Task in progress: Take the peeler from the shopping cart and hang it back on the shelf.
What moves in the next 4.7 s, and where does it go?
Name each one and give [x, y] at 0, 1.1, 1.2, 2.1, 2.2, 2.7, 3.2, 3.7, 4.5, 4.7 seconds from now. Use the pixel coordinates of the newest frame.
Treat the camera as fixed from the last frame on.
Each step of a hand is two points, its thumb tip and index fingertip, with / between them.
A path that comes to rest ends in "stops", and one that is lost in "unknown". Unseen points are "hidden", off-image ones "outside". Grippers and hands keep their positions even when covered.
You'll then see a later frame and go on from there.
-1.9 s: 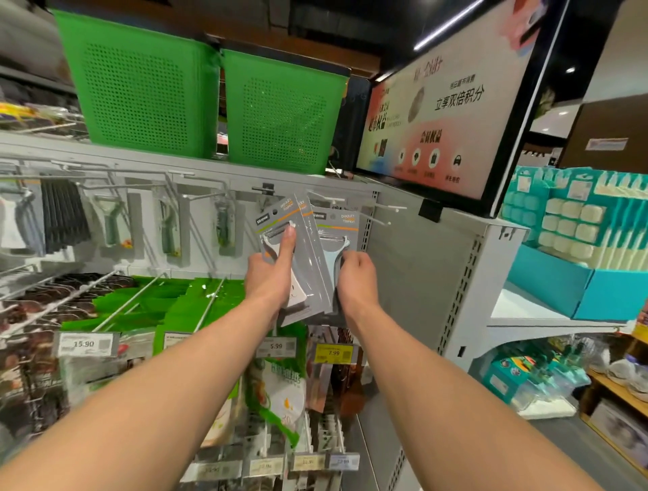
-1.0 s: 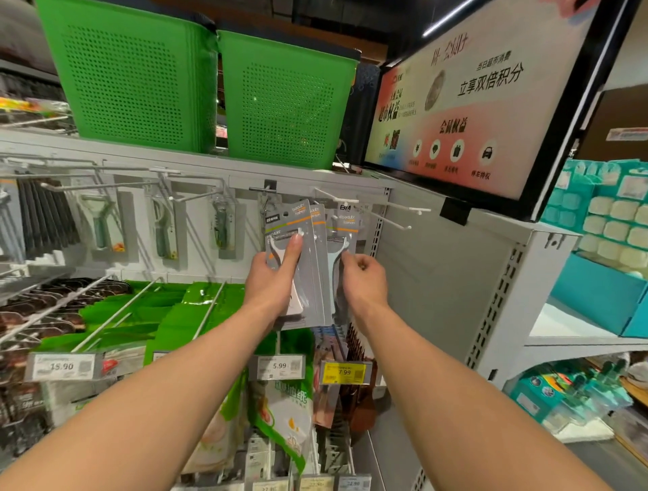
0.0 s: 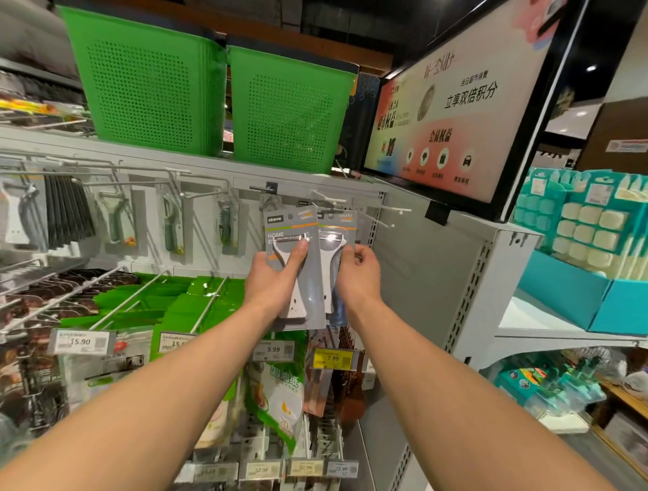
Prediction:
white peeler in grey pack: [297, 268] [323, 264] [322, 263] [322, 256] [321, 254] [316, 243] [310, 232] [310, 230] hidden hidden
left hand: [304, 238]/[279, 253] [336, 246]/[315, 247] [335, 245]/[310, 248] [310, 243]/[306, 233] [310, 244]/[302, 230] [302, 234]/[307, 240] [299, 223]/[302, 231] [301, 228]/[306, 234] outside outside
right hand: [351, 245]/[343, 249] [361, 232]/[352, 248] [356, 232]/[349, 245] [326, 249]/[332, 240] [324, 245]/[333, 238] [320, 227]/[324, 234] [318, 232]/[320, 235] [333, 230]/[334, 242] outside outside

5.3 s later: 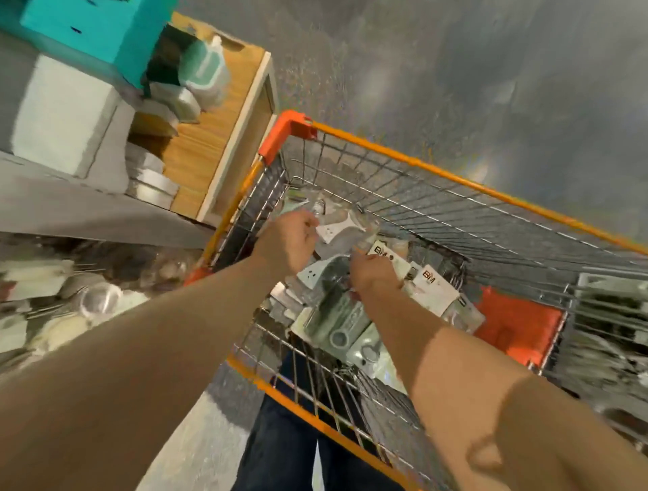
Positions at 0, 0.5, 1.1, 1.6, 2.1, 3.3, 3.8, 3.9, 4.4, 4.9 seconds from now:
white peeler in grey pack: [339, 231] [341, 232] [316, 242] [309, 232] [320, 230] [269, 243] [275, 244] [278, 242] [309, 268] outside
light blue peeler in grey pack: [322, 271] [322, 271] [345, 246] [338, 240] [349, 241] [286, 248] [291, 247] [298, 246] [339, 262] outside
peeler in grey pack: hidden hidden [294, 199] [294, 199] [294, 199] [306, 217] [308, 218] [310, 215] [359, 255] [268, 331]
left hand: [312, 233]/[312, 229] [322, 234]/[324, 232] [297, 226]/[292, 240] [289, 218]/[284, 217] [294, 214]/[292, 219] [273, 227]/[284, 249] [271, 220]/[283, 238] [280, 224]/[294, 245] [301, 220]/[286, 254] unknown
right hand: [348, 255]/[349, 272] [342, 251]/[345, 257] [325, 276]/[328, 271] [342, 241]/[341, 252] [369, 249]/[376, 237] [305, 214]/[310, 224] [317, 213]/[314, 215] [327, 210]/[323, 215] [371, 228]/[365, 242] [205, 371]/[253, 343]

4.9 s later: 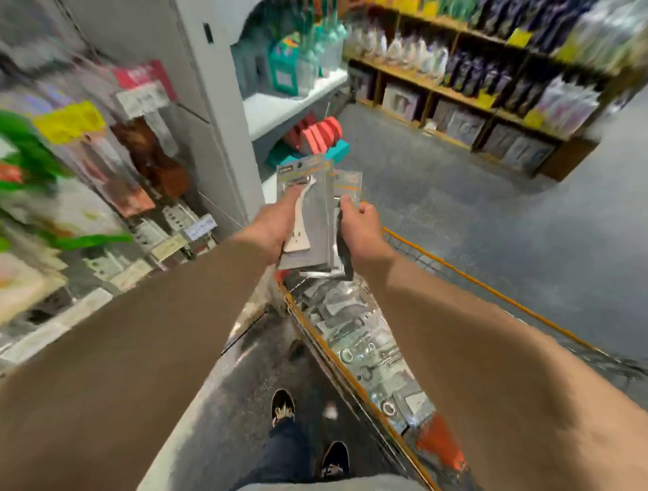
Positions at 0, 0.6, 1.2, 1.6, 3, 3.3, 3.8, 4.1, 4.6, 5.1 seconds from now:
white peeler in grey pack: [305, 215] outside outside outside outside outside outside outside outside outside
light blue peeler in grey pack: [329, 218] [17, 46] outside outside outside outside outside hidden hidden hidden
peeler in grey pack: [344, 223] [103, 68] outside outside hidden hidden hidden hidden hidden hidden
left hand: [306, 180]/[301, 215] outside outside outside outside outside outside outside outside outside
right hand: [344, 198]/[345, 213] outside/[66, 22] outside outside outside outside outside outside outside outside

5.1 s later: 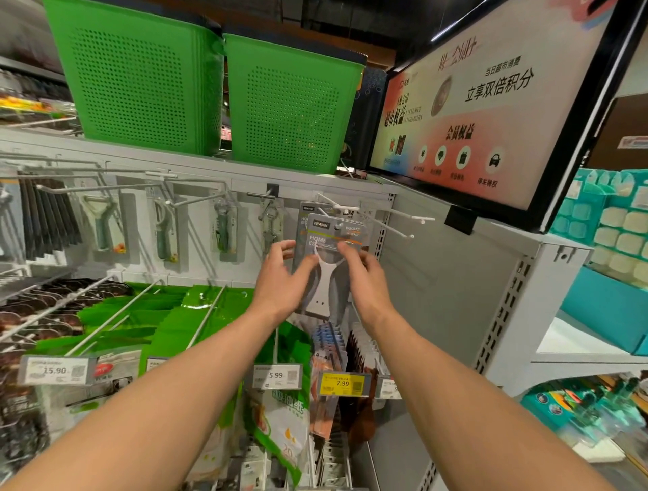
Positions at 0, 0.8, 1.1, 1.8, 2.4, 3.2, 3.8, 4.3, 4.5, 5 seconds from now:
white peeler in grey pack: [327, 269] [323, 255] [317, 250] [316, 242] [317, 256] stops
left hand: [316, 252]/[297, 242] [309, 240]/[310, 246] [307, 235]/[308, 243] [309, 249]/[306, 246] outside outside outside outside outside outside
right hand: [340, 245]/[343, 251] [319, 233]/[330, 240] [315, 230]/[328, 232] [339, 252]/[343, 259] outside outside outside outside outside outside

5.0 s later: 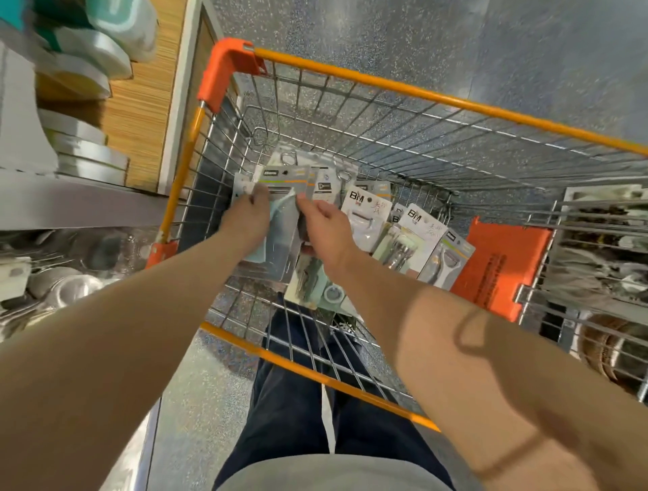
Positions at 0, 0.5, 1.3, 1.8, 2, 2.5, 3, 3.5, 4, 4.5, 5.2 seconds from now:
light blue peeler in grey pack: [273, 225] [252, 218] [255, 224] [264, 210] [270, 210] [277, 189] outside hidden hidden hidden hidden
white peeler in grey pack: hidden [280, 217] [282, 227] [289, 212] [295, 212] [205, 264] hidden hidden hidden hidden hidden
white peeler in grey pack: hidden [299, 234] [298, 232] [302, 203] [310, 199] [333, 181] [195, 280] hidden hidden hidden hidden
left hand: [261, 183]/[263, 204] [258, 165]/[264, 205] [261, 177]/[248, 205] [264, 166]/[253, 189] [273, 166]/[264, 188] [269, 130]/[255, 183] unknown
right hand: [301, 195]/[295, 217] [314, 234]/[310, 242] [309, 215]/[320, 204] [296, 185]/[302, 183] [306, 177]/[309, 182] [314, 155]/[302, 185] unknown

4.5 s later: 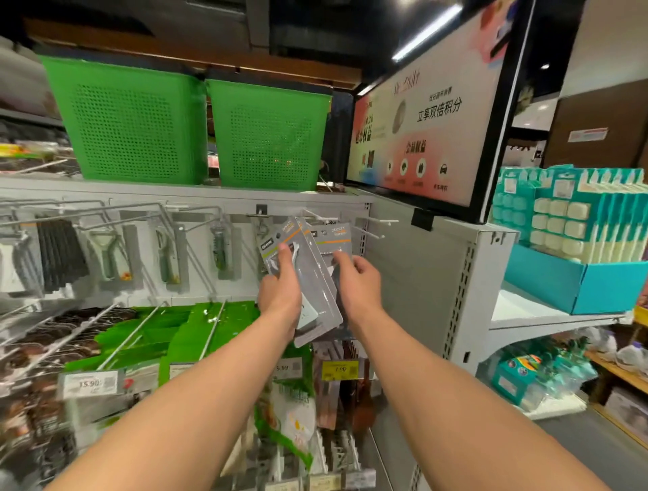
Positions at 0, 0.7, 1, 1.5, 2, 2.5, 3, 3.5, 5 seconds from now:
light blue peeler in grey pack: [301, 283] [290, 278] [293, 280] [299, 282] [296, 280] [302, 283] [321, 278] [317, 274] [307, 259]
white peeler in grey pack: [324, 278] [312, 273] [316, 276] [331, 276] [328, 279] hidden hidden hidden hidden
white peeler in grey pack: [334, 268] [328, 270] [330, 241] hidden hidden hidden hidden hidden hidden
left hand: [280, 242]/[280, 277] [275, 241]/[274, 271] [281, 243]/[275, 264] [287, 244]/[273, 265] [289, 242]/[264, 259] [295, 253]/[298, 267] [322, 252]/[311, 261] [300, 258]/[293, 252] [296, 245]/[294, 258]
right hand: [337, 258]/[333, 271] [330, 251]/[326, 266] [336, 244]/[338, 255] [342, 244]/[341, 262] [334, 243]/[339, 252] [332, 242]/[338, 264] [349, 230]/[332, 249] [326, 249]/[326, 258] [308, 239]/[315, 244]

